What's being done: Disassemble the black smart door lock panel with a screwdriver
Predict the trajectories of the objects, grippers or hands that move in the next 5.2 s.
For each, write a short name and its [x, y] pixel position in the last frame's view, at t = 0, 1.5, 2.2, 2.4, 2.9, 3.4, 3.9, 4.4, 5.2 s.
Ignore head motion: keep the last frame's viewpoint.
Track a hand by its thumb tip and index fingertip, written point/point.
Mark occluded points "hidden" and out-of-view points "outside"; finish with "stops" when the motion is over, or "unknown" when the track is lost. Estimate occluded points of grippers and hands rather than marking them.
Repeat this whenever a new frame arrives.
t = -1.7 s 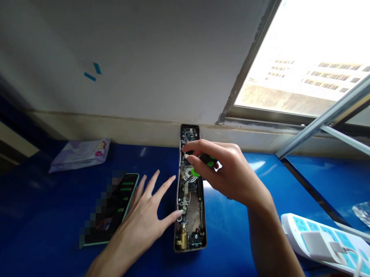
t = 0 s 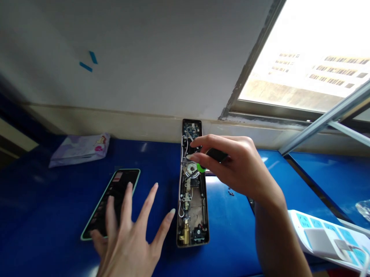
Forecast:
left hand: [166, 209]/[156, 184] [171, 192]/[165, 174] [167, 190]/[161, 172] [171, 191]/[164, 174] [178, 191]/[173, 171] [187, 184]/[184, 164] [184, 186]/[187, 173] [171, 176]/[166, 160] [181, 183]/[184, 171]
right hand: [188, 159]/[189, 150] [191, 157]/[190, 151] [191, 158]/[191, 150] [191, 157]/[191, 151] [190, 157]/[188, 150] [194, 156]/[188, 146] [198, 157]/[185, 140] [193, 157]/[188, 141] [205, 159]/[186, 137]

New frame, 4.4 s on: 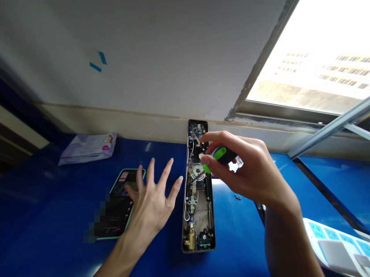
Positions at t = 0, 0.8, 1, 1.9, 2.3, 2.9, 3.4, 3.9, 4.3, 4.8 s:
green and black screwdriver: [216, 158] [215, 158] [223, 157] [284, 160] [277, 158] [229, 159] [204, 167] [205, 173] [198, 176] [199, 179]
left hand: [177, 178]/[172, 162] [187, 186]/[190, 174] [189, 185]/[192, 176] [229, 186]/[227, 194] [225, 181]/[229, 176] [183, 179]/[199, 177] [182, 180]/[195, 184] [189, 175]/[187, 153] [192, 179]/[188, 156] [192, 182]/[192, 163]
right hand: [202, 161]/[197, 144] [214, 164]/[195, 140] [221, 164]/[203, 140] [277, 160]/[261, 143] [268, 160]/[255, 142] [218, 164]/[219, 156] [195, 172]/[193, 165] [180, 170]/[192, 168] [187, 170]/[170, 149] [185, 170]/[168, 156]

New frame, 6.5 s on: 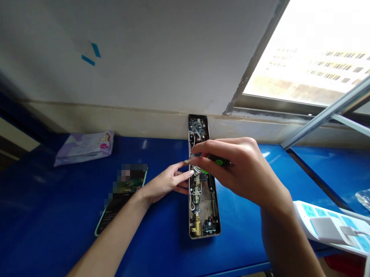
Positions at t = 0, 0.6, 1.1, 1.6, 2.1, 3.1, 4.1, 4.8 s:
right hand: [189, 161]/[191, 158] [196, 161]/[191, 150] [191, 163]/[189, 153] [192, 162]/[190, 154] [194, 159]/[190, 152] [196, 159]/[191, 151] [194, 163]/[191, 151] [202, 162]/[185, 146]

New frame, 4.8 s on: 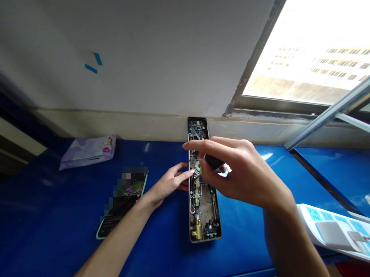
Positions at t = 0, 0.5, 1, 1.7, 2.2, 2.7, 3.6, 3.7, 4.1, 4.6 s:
green and black screwdriver: [210, 163] [210, 161] [236, 143] [247, 142] [274, 150] [280, 150] [246, 152] [237, 154] [230, 156] [230, 159]
left hand: [198, 169]/[196, 167] [199, 169]/[196, 165] [196, 174]/[198, 164] [197, 170]/[198, 170] [231, 174]/[234, 183] [226, 180]/[233, 187] [193, 176]/[202, 169] [195, 182]/[205, 172] [200, 189]/[209, 174] [201, 190]/[209, 174]
right hand: [200, 164]/[182, 149] [205, 162]/[183, 142] [233, 142]/[219, 118] [241, 142]/[227, 118] [268, 149]/[252, 132] [277, 152]/[259, 135] [238, 153]/[228, 142] [230, 155]/[219, 146] [224, 156]/[214, 154] [222, 155]/[222, 163]

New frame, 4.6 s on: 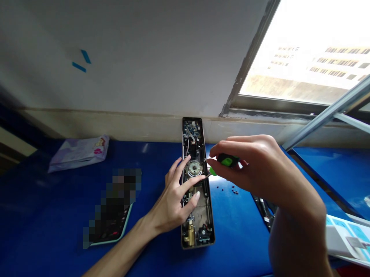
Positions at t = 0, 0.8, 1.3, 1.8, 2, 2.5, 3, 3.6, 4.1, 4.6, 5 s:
left hand: [194, 193]/[203, 177] [186, 176]/[186, 160] stops
right hand: [212, 159]/[213, 168] [198, 155]/[213, 161] [217, 171]/[197, 160] [216, 160]/[199, 150] [216, 169]/[198, 147] [215, 167]/[199, 149] [220, 162]/[202, 142] [219, 162]/[201, 142] [209, 159]/[203, 144] [208, 160]/[205, 151] [216, 161]/[201, 145]

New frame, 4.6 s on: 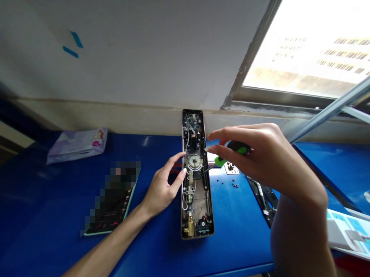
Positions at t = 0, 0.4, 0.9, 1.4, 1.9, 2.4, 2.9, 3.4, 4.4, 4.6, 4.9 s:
green and black screwdriver: [230, 152] [228, 153] [228, 154] [227, 153] [225, 152] [226, 153] [230, 150] [242, 144] [231, 151] [229, 150] [238, 148]
left hand: [186, 170]/[186, 154] [186, 170]/[186, 154] [186, 169]/[186, 154] [185, 170]/[186, 154] [186, 170]/[186, 154] [186, 169]/[186, 154] [183, 169]/[185, 154] [192, 179]/[194, 170] [190, 176]/[194, 174] stops
right hand: [209, 151]/[206, 143] [218, 153]/[202, 137] [221, 154]/[202, 132] [219, 157]/[200, 133] [219, 155]/[200, 137] [218, 157]/[201, 140] [225, 152]/[207, 134] [236, 147]/[221, 126] [230, 155]/[209, 140] [228, 155]/[208, 140] [235, 149]/[216, 137]

